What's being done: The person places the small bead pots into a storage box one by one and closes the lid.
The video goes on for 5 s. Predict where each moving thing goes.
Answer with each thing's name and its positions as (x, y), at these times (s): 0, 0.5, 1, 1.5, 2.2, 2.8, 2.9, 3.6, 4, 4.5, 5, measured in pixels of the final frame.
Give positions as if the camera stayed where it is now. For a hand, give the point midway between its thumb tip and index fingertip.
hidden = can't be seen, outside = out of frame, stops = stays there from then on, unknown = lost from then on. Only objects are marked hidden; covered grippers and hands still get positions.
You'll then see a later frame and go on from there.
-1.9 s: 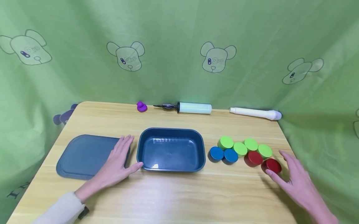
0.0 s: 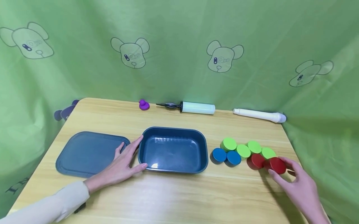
red bead pot: (275, 166) (263, 157) (244, 145) (217, 141) (188, 138) (167, 141) (164, 142) (156, 141) stops
right hand: (281, 163) (270, 154) (251, 142) (224, 138) (196, 136) (174, 139) (172, 139) (166, 140) (166, 140) (165, 139) (173, 136)

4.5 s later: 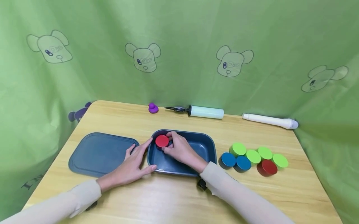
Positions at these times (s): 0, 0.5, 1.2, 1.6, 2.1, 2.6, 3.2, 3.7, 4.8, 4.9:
right hand: (174, 141) (182, 139) (205, 138) (223, 137) (246, 145) (264, 151) (278, 161) (280, 167) stops

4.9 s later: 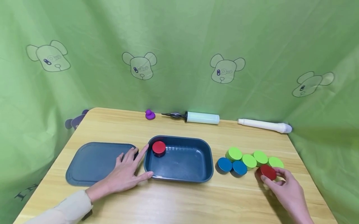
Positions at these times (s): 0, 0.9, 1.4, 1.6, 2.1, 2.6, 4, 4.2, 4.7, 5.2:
red bead pot: (266, 174) (256, 167) (239, 162) (232, 159) (216, 154) (198, 148) (175, 151) (174, 151) (173, 149) (172, 148)
right hand: (276, 171) (264, 164) (247, 159) (241, 157) (223, 152) (206, 148) (184, 149) stops

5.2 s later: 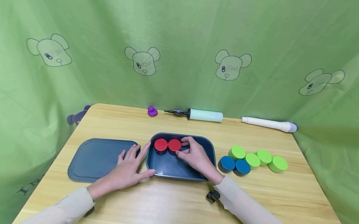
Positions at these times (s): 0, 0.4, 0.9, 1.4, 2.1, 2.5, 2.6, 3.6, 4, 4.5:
right hand: (188, 146) (192, 144) (201, 143) (217, 147) (242, 155) (251, 162) (251, 164) (247, 166) (245, 170) (249, 166)

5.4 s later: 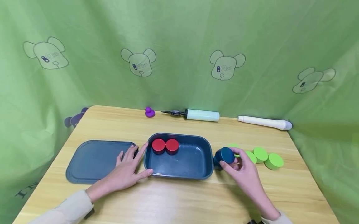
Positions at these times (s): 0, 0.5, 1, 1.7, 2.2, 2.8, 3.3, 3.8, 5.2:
blue bead pot: (225, 156) (215, 152) (206, 148) (194, 147) (187, 149) stops
right hand: (232, 154) (221, 151) (213, 148) (201, 146) (196, 147) (195, 147) (195, 146) (200, 146) (227, 158)

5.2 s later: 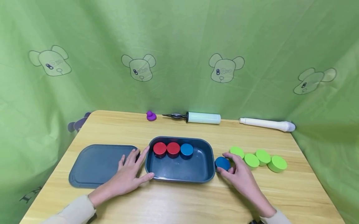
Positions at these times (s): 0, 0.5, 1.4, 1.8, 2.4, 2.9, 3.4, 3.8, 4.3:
blue bead pot: (222, 164) (223, 164) (224, 160) (221, 155) (209, 152) (201, 155) (200, 154) stops
right hand: (228, 160) (229, 163) (232, 158) (229, 153) (215, 150) (209, 153) stops

